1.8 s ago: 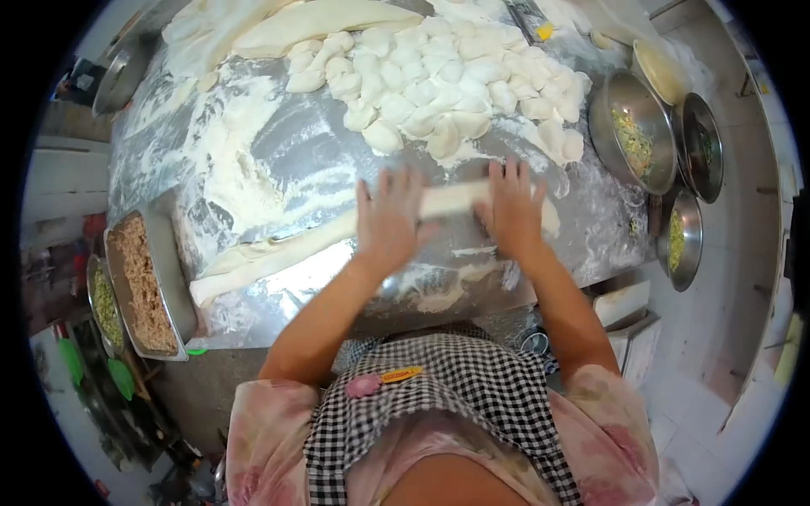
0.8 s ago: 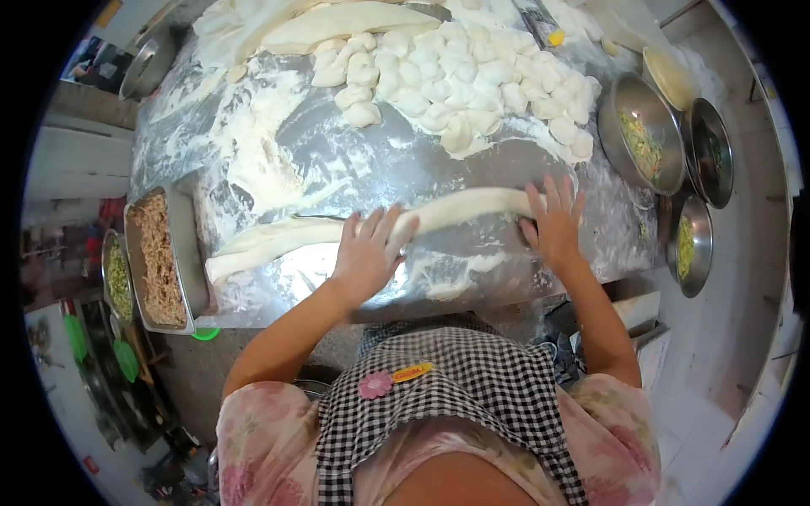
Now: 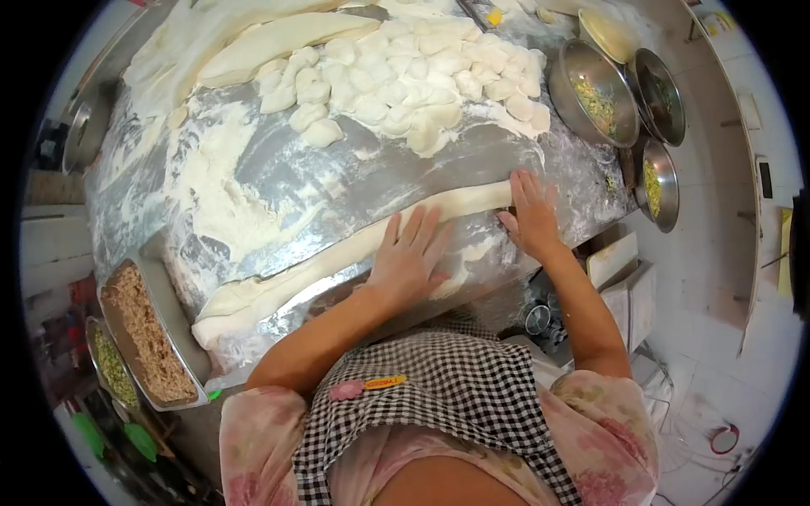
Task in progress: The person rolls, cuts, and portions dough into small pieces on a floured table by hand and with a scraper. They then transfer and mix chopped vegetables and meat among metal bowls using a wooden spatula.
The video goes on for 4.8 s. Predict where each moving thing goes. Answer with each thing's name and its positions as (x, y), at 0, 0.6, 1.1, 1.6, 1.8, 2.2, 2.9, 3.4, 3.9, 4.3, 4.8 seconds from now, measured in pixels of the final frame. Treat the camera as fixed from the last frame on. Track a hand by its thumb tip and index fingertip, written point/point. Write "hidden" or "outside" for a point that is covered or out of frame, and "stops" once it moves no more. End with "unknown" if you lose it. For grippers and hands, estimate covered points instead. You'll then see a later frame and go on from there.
long rolled dough log: (367, 240) (389, 206) (393, 206) (378, 233) (387, 240) (354, 248) (326, 264) (312, 294) (326, 269) (390, 257) (415, 237)
small dough piece: hidden hidden hidden (506, 168) (504, 152) (499, 125) stops
small dough piece: hidden hidden hidden hidden hidden (461, 182) (475, 146) stops
left hand: (442, 262)/(443, 217) (462, 292)/(474, 253) (503, 161)/(500, 128) (498, 200)/(496, 181) (531, 211)/(530, 193) (478, 203)/(464, 166) (441, 224)/(427, 175) (479, 291)/(481, 245) (320, 287)/(295, 262) (421, 278)/(412, 231) (471, 243)/(465, 195)
right hand: (502, 207)/(516, 173) (486, 269)/(468, 243) (529, 134)/(515, 135) (490, 162)/(491, 158) (491, 133)/(491, 128) (481, 168)/(471, 163) (445, 210)/(437, 204) (441, 174)/(443, 167) (436, 242)/(432, 227) (492, 259)/(495, 223) (518, 187)/(524, 163)

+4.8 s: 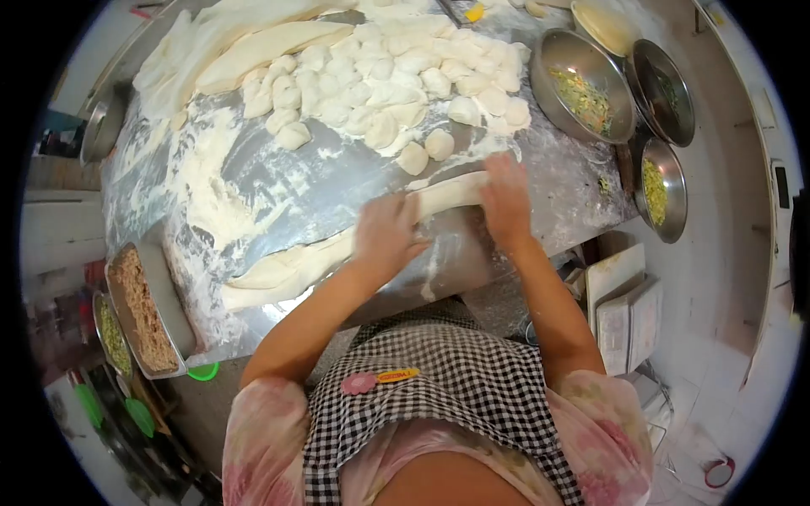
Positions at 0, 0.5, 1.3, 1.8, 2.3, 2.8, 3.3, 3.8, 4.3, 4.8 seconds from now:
long rolled dough log: (367, 234) (360, 236) (339, 252) (319, 262) (312, 264) (303, 274) (276, 282) (294, 273) (273, 282) (291, 278)
left hand: (425, 243)/(417, 193) (480, 209)/(481, 174) (451, 233)/(459, 188) (434, 254)/(444, 239) (426, 241)/(415, 195) (416, 278)/(429, 244) (378, 267)/(384, 243) (375, 263)/(369, 229) (360, 273)/(356, 242) (313, 297)/(290, 255)
right hand: (480, 185)/(488, 159) (486, 176)/(475, 176) (468, 193)/(457, 194) (429, 189)/(430, 183) (420, 202)/(415, 202) (410, 169)/(413, 165) (354, 243)/(352, 237) (374, 209)/(368, 218) (319, 234)/(320, 228) (322, 290)/(306, 259)

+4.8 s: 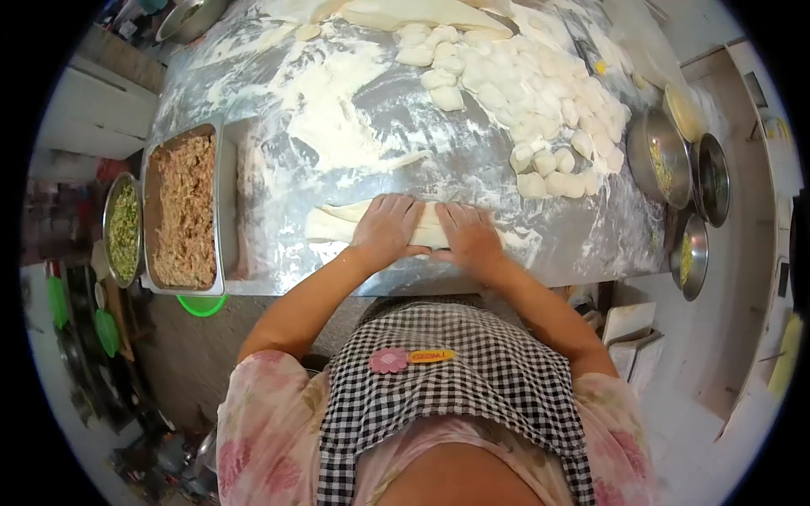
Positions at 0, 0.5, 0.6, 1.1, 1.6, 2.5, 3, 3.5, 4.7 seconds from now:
long rolled dough log: (411, 225) (431, 228) (431, 197) (436, 237) (417, 210) (445, 210) (459, 207) (471, 206) (440, 220)
left hand: (428, 251)/(422, 202) (424, 245)/(418, 199) (422, 198)/(404, 158) (392, 252)/(396, 216) (375, 217)/(358, 193) (406, 216)/(405, 182) (480, 214)/(473, 174) (549, 233)/(560, 205) (514, 253)/(541, 226)
right hand: (438, 247)/(438, 211) (434, 244)/(457, 202) (438, 199)/(468, 162) (488, 248)/(485, 221) (417, 220)/(424, 187) (516, 242)/(522, 215) (522, 215)/(550, 192) (550, 259)/(550, 246) (541, 235)/(532, 235)

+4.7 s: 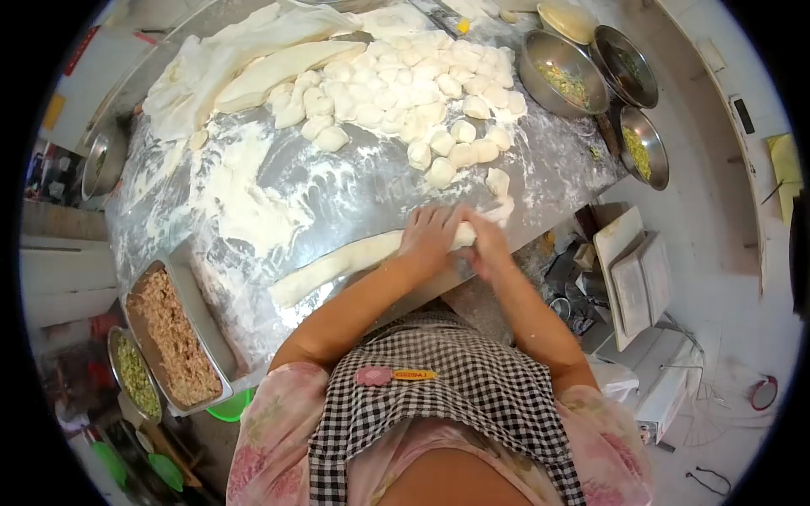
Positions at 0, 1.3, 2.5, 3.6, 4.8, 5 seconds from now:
long rolled dough log: (373, 249) (338, 274) (332, 267) (314, 274) (355, 289) (369, 268)
left hand: (454, 243)/(463, 207) (413, 262)/(416, 244) (389, 248)/(381, 215) (367, 254)/(352, 219) (381, 291)/(387, 268) (393, 265)/(388, 233)
right hand: (473, 214)/(465, 217) (398, 222)/(399, 221) (396, 203)/(389, 216) (332, 234)/(329, 227) (372, 214)/(373, 210) (402, 211)/(398, 212)

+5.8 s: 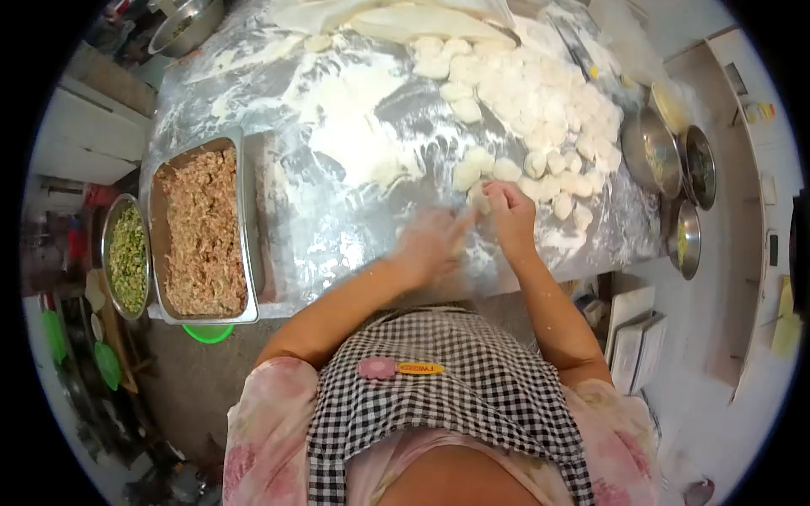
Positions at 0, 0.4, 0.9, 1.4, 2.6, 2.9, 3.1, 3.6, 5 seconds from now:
long rolled dough log: (440, 243) (447, 230) (415, 238) (429, 240) hidden hidden hidden hidden hidden
left hand: (451, 253)/(456, 225) (438, 255)/(437, 215) (430, 259)/(432, 241) (431, 247)/(437, 191) (534, 347)/(571, 324) (482, 229)/(486, 182) (396, 175)/(382, 145) (383, 124)/(382, 119) (464, 117)/(467, 95)
right hand: (483, 201)/(478, 198) (486, 204)/(473, 205) (409, 230)/(412, 224) (437, 207)/(417, 210) (502, 208)/(508, 197) (495, 209)/(482, 214) (530, 142)/(518, 143) (412, 131)/(397, 141) (536, 150)/(537, 127)

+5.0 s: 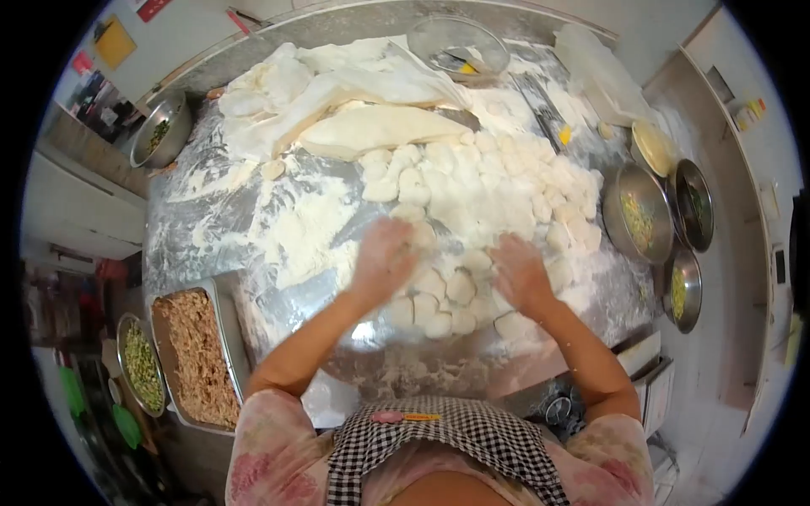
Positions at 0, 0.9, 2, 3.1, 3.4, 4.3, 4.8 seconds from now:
white cover cloth: (342, 91) (390, 122) (374, 120) stops
bunch of small dough pieces: (399, 181) (399, 181) (399, 181) (382, 219) (245, 221) (263, 220) (259, 234)
left hand: (409, 255)/(409, 229) (310, 153)/(320, 145) (385, 245)/(383, 218) (374, 234)/(365, 209) (283, 227)/(261, 199) (261, 231)/(256, 202) (412, 329)/(418, 301)
right hand: (490, 274)/(491, 246) (511, 125)/(517, 131) (460, 195)/(456, 183) (370, 240)/(364, 207) (330, 218)/(324, 177) (299, 249)/(288, 209) (528, 308)/(534, 285)

